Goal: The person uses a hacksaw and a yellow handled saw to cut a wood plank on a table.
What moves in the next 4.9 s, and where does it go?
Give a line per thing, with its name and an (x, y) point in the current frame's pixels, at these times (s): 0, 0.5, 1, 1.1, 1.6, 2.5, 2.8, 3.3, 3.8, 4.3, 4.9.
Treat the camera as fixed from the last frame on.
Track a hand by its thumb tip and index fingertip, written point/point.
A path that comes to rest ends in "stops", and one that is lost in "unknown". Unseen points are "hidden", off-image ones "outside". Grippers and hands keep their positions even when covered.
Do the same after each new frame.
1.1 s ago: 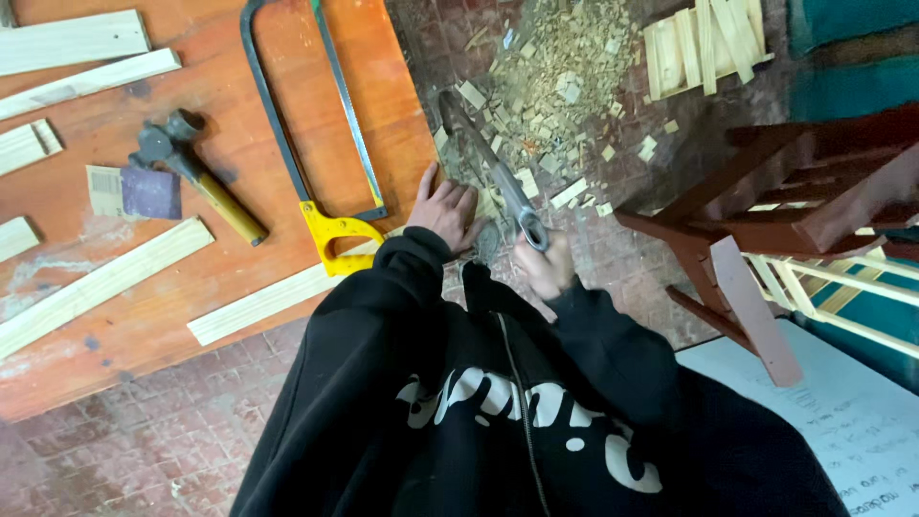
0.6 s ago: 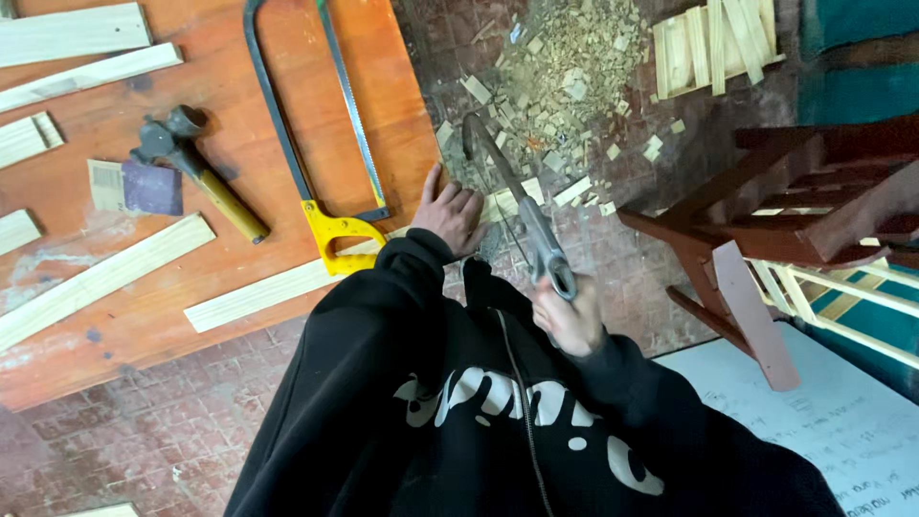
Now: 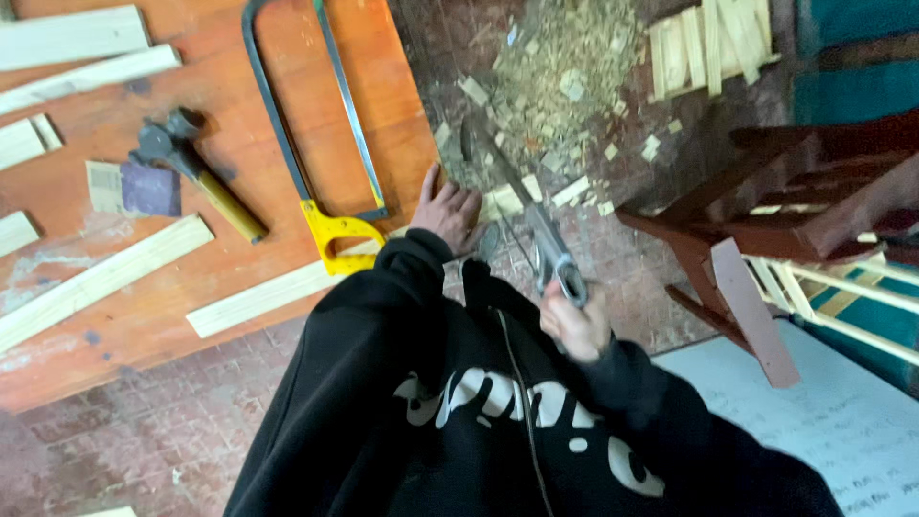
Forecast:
grey metal hacksaw: (528, 210) (508, 186) (521, 198) (525, 204) (512, 177) (519, 187) (519, 198) (514, 190) (510, 193) (496, 174) (492, 171)
right hand: (542, 295)/(549, 305) (519, 262)/(523, 272) (534, 282)/(531, 289) (536, 289)/(538, 293) (531, 238)/(531, 259) (535, 258)/(536, 270) (531, 270)/(533, 283) (525, 249)/(528, 263) (524, 273)/(524, 285) (508, 242)/(507, 250) (507, 246)/(512, 258)

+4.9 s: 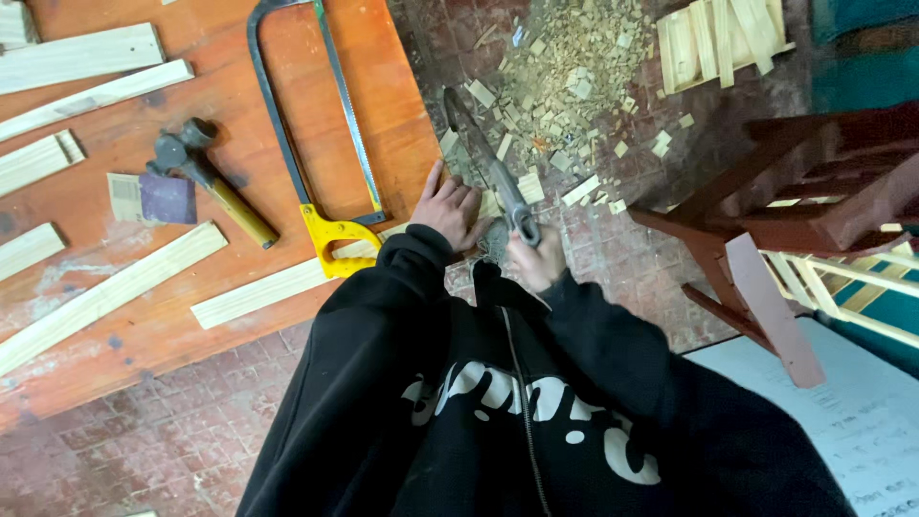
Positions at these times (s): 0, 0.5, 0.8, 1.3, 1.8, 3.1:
grey metal hacksaw: (494, 167) (504, 187) (513, 200) (494, 186) (543, 168) (326, 135)
long pale wood plank: (363, 253) (367, 256) (366, 256) (356, 264) (345, 260) (321, 281)
left hand: (492, 217)/(477, 192) (492, 218)/(477, 192) (494, 217)/(478, 191) (493, 219)/(478, 194) (493, 219)/(477, 189) (356, 272)/(349, 260)
right hand: (510, 241)/(515, 252) (515, 265)/(515, 270) (538, 268)/(531, 295) (536, 235)/(514, 243) (549, 266)/(549, 267) (379, 272)/(382, 260)

